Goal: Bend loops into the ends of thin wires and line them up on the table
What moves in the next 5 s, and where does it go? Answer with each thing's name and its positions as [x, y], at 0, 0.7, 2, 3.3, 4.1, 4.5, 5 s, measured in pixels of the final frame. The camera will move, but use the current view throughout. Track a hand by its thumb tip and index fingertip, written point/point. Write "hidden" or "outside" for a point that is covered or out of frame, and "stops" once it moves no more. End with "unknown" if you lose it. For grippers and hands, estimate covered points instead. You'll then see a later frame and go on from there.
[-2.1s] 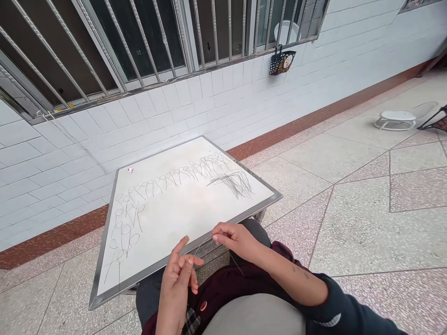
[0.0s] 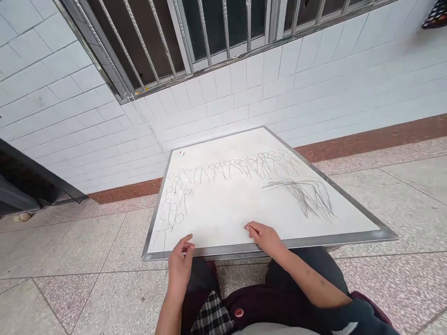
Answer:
thin dark wire: [185, 198] [181, 192] [244, 225] [242, 265] [249, 276] [250, 288] [251, 276]
left hand: [192, 244]/[192, 236] [191, 203]/[186, 200] [241, 250]/[227, 222] [230, 263]/[225, 239] [243, 292]/[241, 257] [239, 318]/[240, 273] [231, 276]/[227, 248]
right hand: [248, 228]/[245, 232] [247, 225]/[244, 230] [242, 221]/[242, 217] [249, 258]/[244, 257] [267, 267]/[252, 269] [271, 281]/[259, 283] [272, 273]/[258, 265]

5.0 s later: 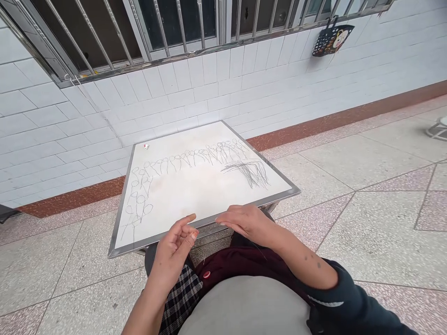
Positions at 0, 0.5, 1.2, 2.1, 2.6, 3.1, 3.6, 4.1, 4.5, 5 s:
thin dark wire: [208, 226] [214, 224] [216, 228] [225, 227] [218, 224] [216, 222] [214, 221] [211, 222] [208, 224] [206, 223]
left hand: [195, 234]/[192, 217] [212, 224]/[207, 208] [213, 230]/[208, 210] [209, 226]/[205, 211] [211, 237]/[206, 215] [216, 222]/[210, 205] [213, 219]/[205, 204] [212, 220]/[204, 204] [208, 220]/[204, 207] [204, 220]/[197, 206]
right hand: [225, 225]/[215, 223] [226, 226]/[218, 228] [221, 227]/[218, 228] [224, 217]/[221, 219] [225, 219]/[220, 219] [220, 223]/[216, 221] [221, 226]/[215, 224] [218, 229]/[214, 228] stops

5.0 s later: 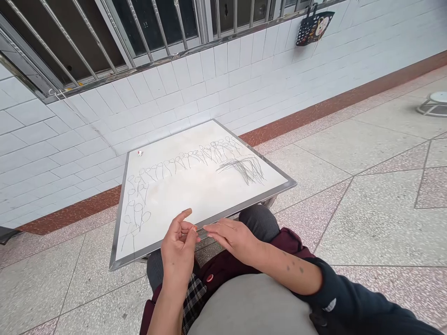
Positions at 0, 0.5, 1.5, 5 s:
thin dark wire: [200, 229] [199, 231] [197, 225] [227, 165]
left hand: [198, 226]/[191, 212] [196, 227]/[190, 214] [172, 226]/[164, 214] [188, 208]/[186, 207]
right hand: [212, 235]/[203, 230] [213, 238]/[204, 235] [224, 224]/[219, 225] [234, 173]/[233, 173]

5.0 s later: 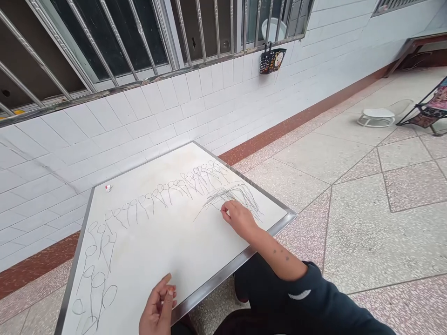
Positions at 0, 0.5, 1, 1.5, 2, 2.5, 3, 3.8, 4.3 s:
thin dark wire: [217, 202] [210, 249] [212, 261] [214, 276] [212, 284] [212, 288] [207, 280] [205, 287] [229, 208]
left hand: [171, 286]/[168, 277] [201, 250]/[196, 234] [212, 264]/[200, 242] [213, 281]/[201, 253] [208, 288]/[197, 259] [208, 291]/[198, 261] [190, 288]/[180, 261] [188, 290]/[175, 261] [175, 313]/[169, 292]
right hand: [227, 212]/[225, 212] [219, 249]/[219, 251] [222, 264]/[215, 266] [221, 274]/[217, 276] [221, 287]/[212, 282] [222, 288]/[211, 286] [227, 282]/[219, 282] [222, 291]/[217, 292] [234, 220]/[235, 219]

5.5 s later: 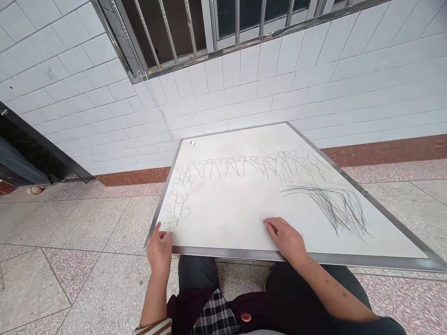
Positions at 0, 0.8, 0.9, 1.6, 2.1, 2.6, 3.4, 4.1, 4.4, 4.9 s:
thin dark wire: [168, 223] [168, 224] [170, 219] [187, 205] [224, 218] [255, 246] [266, 278] [256, 271] [262, 268] [305, 305]
thin looped wire: [183, 215] [183, 215] [183, 215] [207, 215] [229, 210] [220, 225] [215, 225] stops
left hand: [169, 233]/[159, 224] [167, 234]/[161, 223] [170, 229]/[166, 218] [176, 216]/[175, 201] [219, 228]/[207, 210] [251, 268]/[230, 234] [268, 299]/[243, 257] [250, 281]/[240, 253] [264, 290]/[252, 252] outside/[267, 266]
right hand: [269, 225]/[265, 225] [268, 224]/[264, 224] [268, 224]/[264, 224] [268, 223]/[263, 224] [252, 225]/[246, 217] [269, 239]/[268, 232] [281, 269]/[266, 262] [266, 266]/[251, 255] [280, 263]/[260, 252] [293, 291]/[277, 286]

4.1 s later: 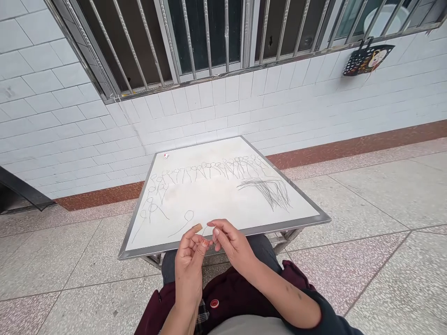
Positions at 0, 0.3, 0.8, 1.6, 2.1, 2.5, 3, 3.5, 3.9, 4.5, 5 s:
thin dark wire: [210, 236] [212, 232] [236, 245] [236, 244] [228, 246] [228, 239] [219, 247] [221, 254] [222, 253] [220, 253] [220, 236]
left hand: [204, 241]/[199, 226] [211, 241]/[206, 223] [221, 260]/[215, 229] [225, 258]/[219, 225] [212, 264]/[210, 233] [199, 260]/[196, 236] [219, 245]/[216, 223] [226, 256]/[223, 232] [219, 257]/[217, 232] [221, 253]/[217, 227] [214, 239]/[210, 216]
right hand: [215, 230]/[207, 227] [222, 225]/[211, 221] [229, 238]/[222, 240] [231, 239]/[224, 241] [229, 243]/[221, 247] [231, 236]/[224, 238] [226, 247]/[219, 248] [227, 251]/[222, 256] [223, 255]/[222, 252] [225, 253]/[223, 258] [226, 243]/[221, 240]

